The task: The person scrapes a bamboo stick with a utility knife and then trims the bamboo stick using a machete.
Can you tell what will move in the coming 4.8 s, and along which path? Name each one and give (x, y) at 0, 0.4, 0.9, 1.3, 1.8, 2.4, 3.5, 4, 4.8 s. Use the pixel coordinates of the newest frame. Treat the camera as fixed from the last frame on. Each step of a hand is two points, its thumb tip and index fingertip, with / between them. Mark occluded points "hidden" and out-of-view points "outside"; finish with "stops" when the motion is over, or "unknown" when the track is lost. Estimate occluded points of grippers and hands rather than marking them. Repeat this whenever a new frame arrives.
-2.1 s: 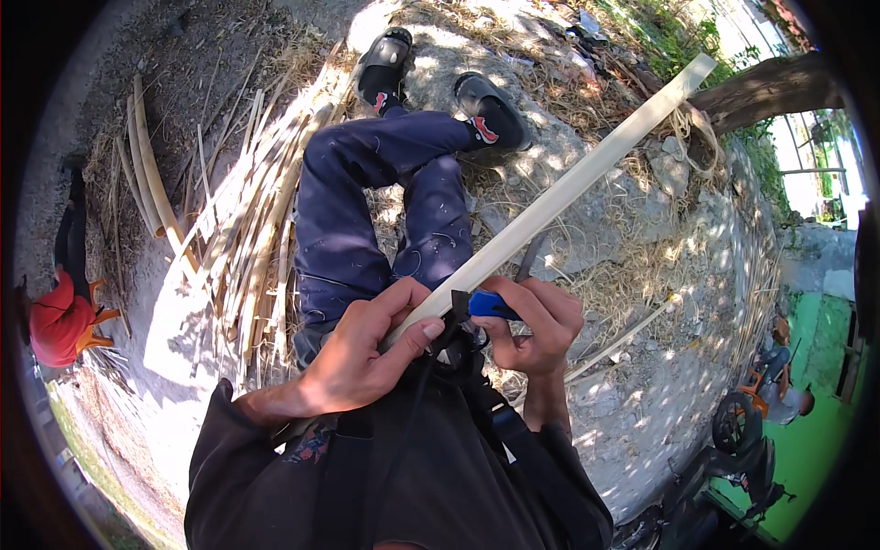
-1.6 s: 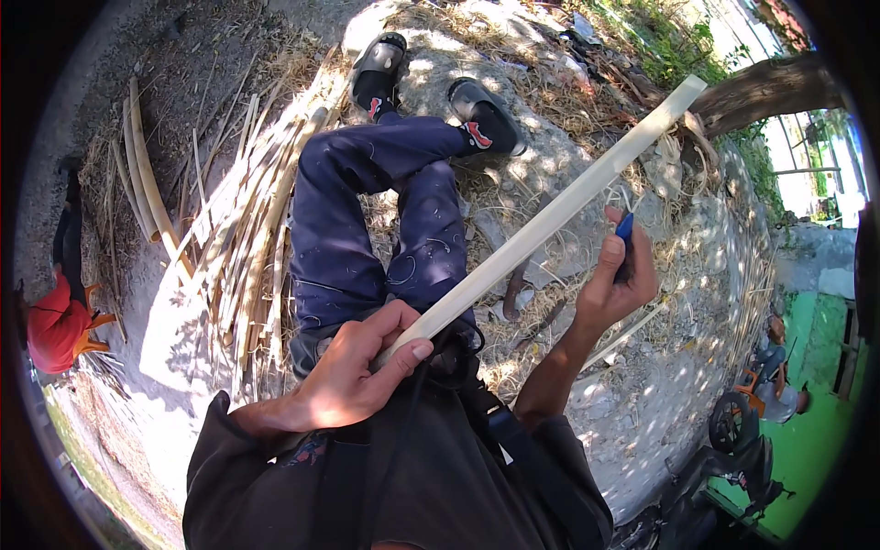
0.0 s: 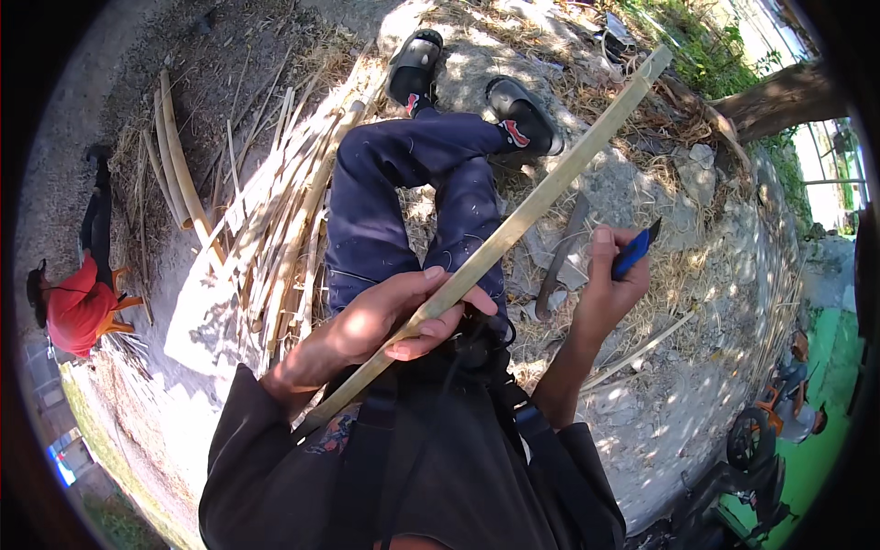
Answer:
flat bamboo stick: (492, 250) (503, 234) (515, 260) (518, 255) (519, 235) (523, 235) (518, 243) (527, 266) (503, 170)
blue utility knife: (631, 254) (608, 259) (604, 258) (611, 253) (518, 281) (519, 287) (518, 295) (688, 237) (522, 284)
left hand: (446, 265)/(481, 314) (472, 289)/(482, 258) (477, 310)/(478, 281) (472, 308)/(452, 307) (463, 293)/(452, 307) (466, 304)/(452, 307) (454, 309)/(455, 338) (451, 332)/(445, 357) (427, 233)/(408, 240)
right hand: (595, 230)/(596, 233) (577, 250)/(581, 224) (552, 249)/(558, 226) (565, 238)/(572, 213) (497, 290)/(514, 266) (492, 293)/(515, 265) (494, 301)/(514, 276) (684, 236)/(664, 221) (531, 282)/(541, 278)

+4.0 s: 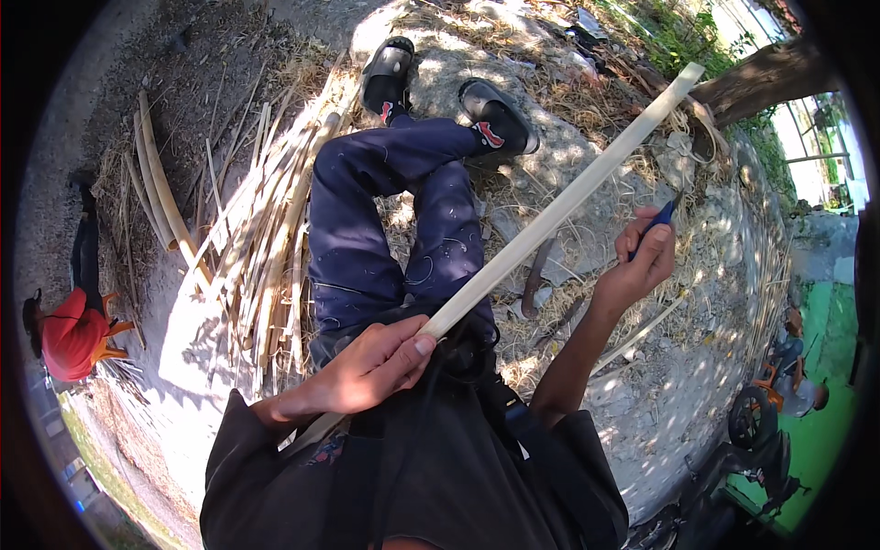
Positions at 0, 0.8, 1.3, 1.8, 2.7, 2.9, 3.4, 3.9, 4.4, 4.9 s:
flat bamboo stick: (500, 265) (474, 172) (504, 138) (431, 106) (495, 19) (491, 21) (490, 25) (492, 29) (494, 30) (496, 36)
blue utility knife: (657, 223) (503, 284) (488, 286) stops
machete with wooden handle: (540, 258) (540, 258) (555, 242) (573, 244) (584, 161) (585, 157) (587, 153) (580, 159) (573, 164) (575, 186)
left hand: (430, 335)/(427, 360) (403, 240)/(386, 248) (451, 178)/(435, 172) (506, 125)/(499, 113) (544, 95)/(545, 97) (542, 97)/(542, 98) (547, 106)/(546, 109) (555, 112)/(551, 114) stops
right hand: (658, 222)/(637, 209) (514, 280)/(524, 276) (519, 291)/(537, 289) (528, 277)/(528, 286) (542, 202)/(537, 216) (538, 201)/(539, 214) (538, 201)/(543, 203) (536, 205)/(540, 206) (528, 212)/(534, 211) (531, 224)/(535, 224)

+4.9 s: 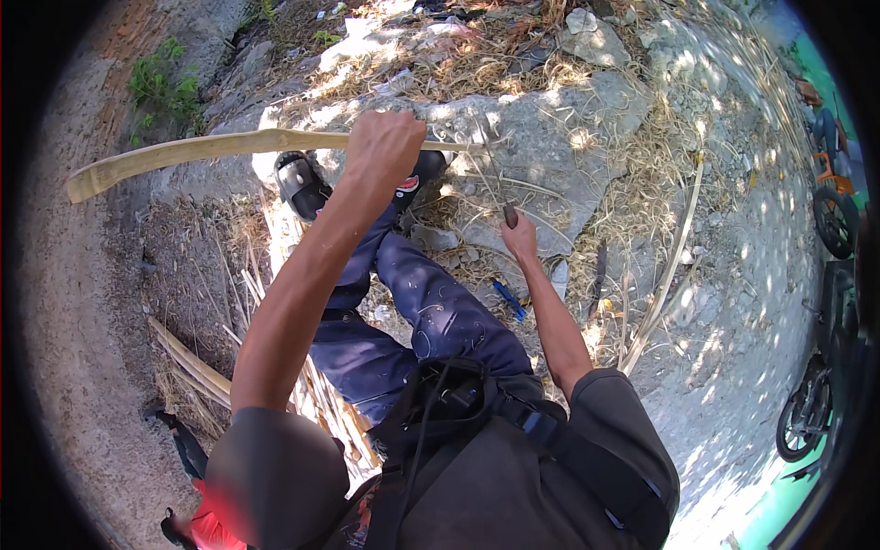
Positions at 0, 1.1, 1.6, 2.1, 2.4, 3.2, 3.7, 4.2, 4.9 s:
flat bamboo stick: (291, 140) (325, 253) (356, 273) (361, 279) (324, 257) (347, 232) (290, 251) (326, 345) (344, 307)
machete with wooden handle: (495, 173) (477, 178) (493, 178) (493, 181) (495, 188) (525, 219) (547, 216) (551, 129) (329, 334)
left hand: (403, 141)/(403, 146) (397, 210)/(394, 214) (412, 221)/(410, 224) (417, 223)/(414, 224) (395, 213)/(393, 217) (348, 237)/(338, 243) (276, 355)/(296, 362) (325, 383)/(328, 372) (354, 407)/(338, 382)
right hand: (502, 220)/(507, 216) (499, 231)/(506, 222) (508, 231)/(513, 226) (506, 233)/(512, 232) (506, 237)/(512, 235) (517, 243)/(525, 245) (544, 264)/(547, 276) (560, 276)/(549, 275) (441, 381)/(449, 344)

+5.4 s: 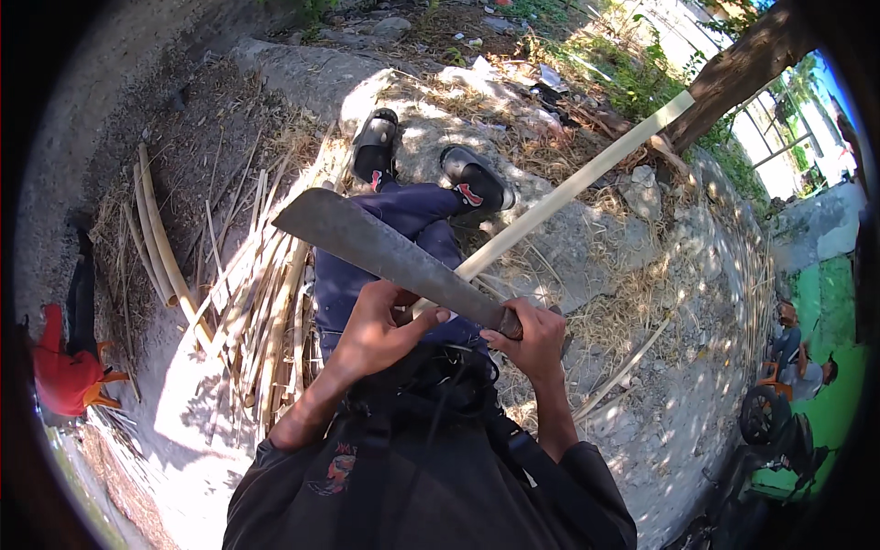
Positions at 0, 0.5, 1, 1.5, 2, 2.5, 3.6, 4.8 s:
flat bamboo stick: (488, 254) (516, 265) (498, 286) (495, 289) (489, 314) (482, 314) (499, 287) (498, 289)
machete with wooden handle: (401, 261) (396, 279) (565, 158) (562, 155) (688, 177) (683, 251) (375, 276) (550, 171)
left hand: (439, 314)/(437, 286) (453, 326)/(456, 311) (412, 365)/(414, 365) (400, 363)/(402, 363) (381, 376)/(382, 373) (412, 354)/(401, 345) (443, 337)/(438, 318) (401, 356)/(378, 355)
right hand: (474, 334)/(506, 306) (482, 338)/(518, 310) (570, 266)/(593, 261) (569, 266)/(594, 258) (646, 249)/(640, 256) (606, 285)/(609, 286) (467, 355)/(501, 322) (569, 274)/(586, 267)

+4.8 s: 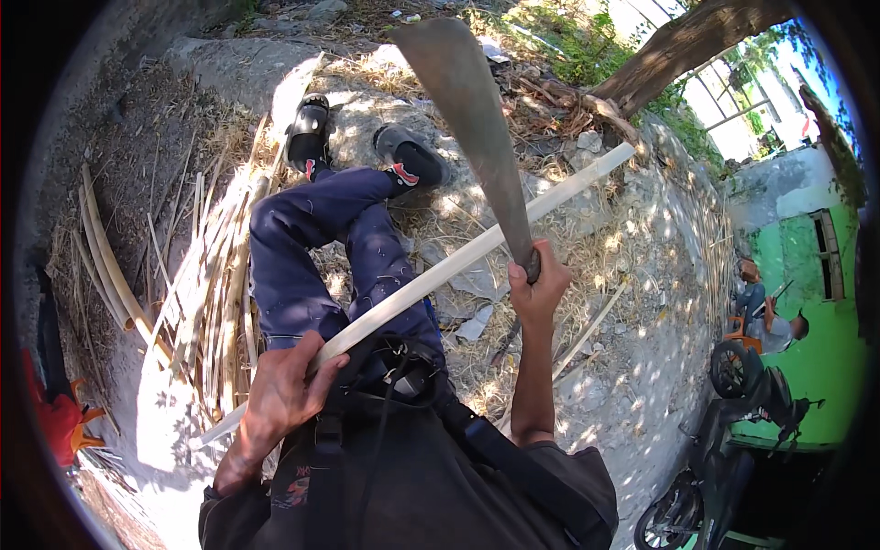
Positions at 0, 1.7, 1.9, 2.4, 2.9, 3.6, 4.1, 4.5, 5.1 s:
flat bamboo stick: (433, 278) (424, 261) (427, 281) (439, 265) (433, 264) (486, 256) (487, 261) (482, 256) (487, 233)
machete with wooden handle: (484, 144) (577, 176) (583, 179) (603, 215) (643, 198) (333, 279) (331, 322) (323, 325) (327, 304)
left hand: (339, 360)/(316, 362) (363, 288)/(370, 338) (381, 294)/(395, 334) (323, 327)/(324, 314) (319, 329)/(305, 344) (384, 327)/(378, 312) (387, 345)/(391, 329) stops
right hand: (511, 253)/(531, 244) (496, 258)/(512, 266) (475, 244)/(499, 255) (540, 212)/(554, 225) (577, 206)/(583, 218) (436, 337)/(463, 296) (438, 353)/(469, 307) (431, 352)/(463, 309) (439, 336)/(474, 293)

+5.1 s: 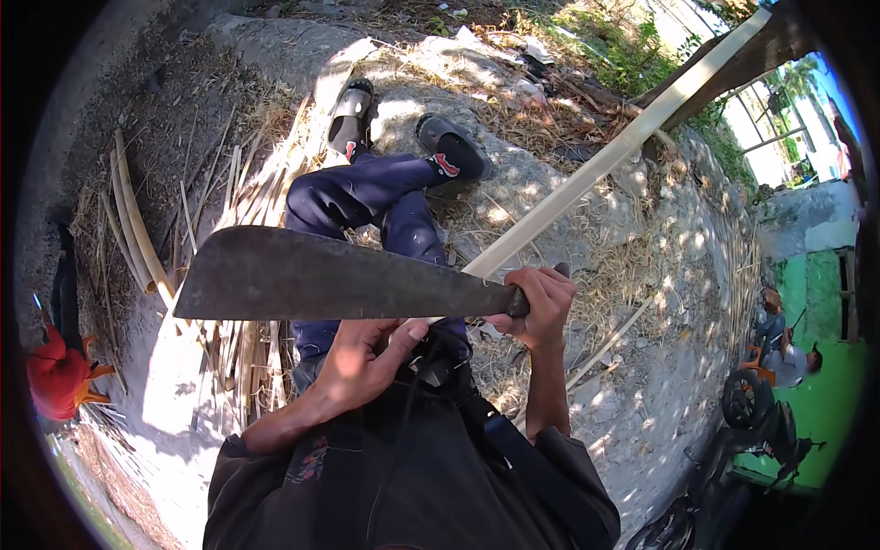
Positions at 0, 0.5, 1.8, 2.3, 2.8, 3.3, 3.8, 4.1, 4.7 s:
flat bamboo stick: (529, 227) (528, 212) (507, 233) (496, 221) (502, 223) (502, 205) (487, 190) (466, 201) (512, 219)
machete with wooden handle: (360, 282) (362, 297) (554, 140) (362, 216) (347, 272) (368, 254) (425, 188) (613, 145) (354, 252)
left hand: (421, 326)/(429, 317) (405, 327)/(416, 318) (426, 303)/(402, 288) (445, 307)/(437, 286) (435, 318)/(441, 294) (438, 315)/(435, 298) (415, 326)/(411, 304) (400, 324)/(379, 315) (429, 316)/(431, 300)
right hand: (471, 325)/(509, 286) (463, 317)/(504, 278) (464, 264)/(489, 274) (464, 297)/(485, 284) (468, 290)/(482, 295) (489, 267)/(502, 270) (513, 250)/(526, 249) (576, 225)/(579, 236) (474, 280)/(487, 276)

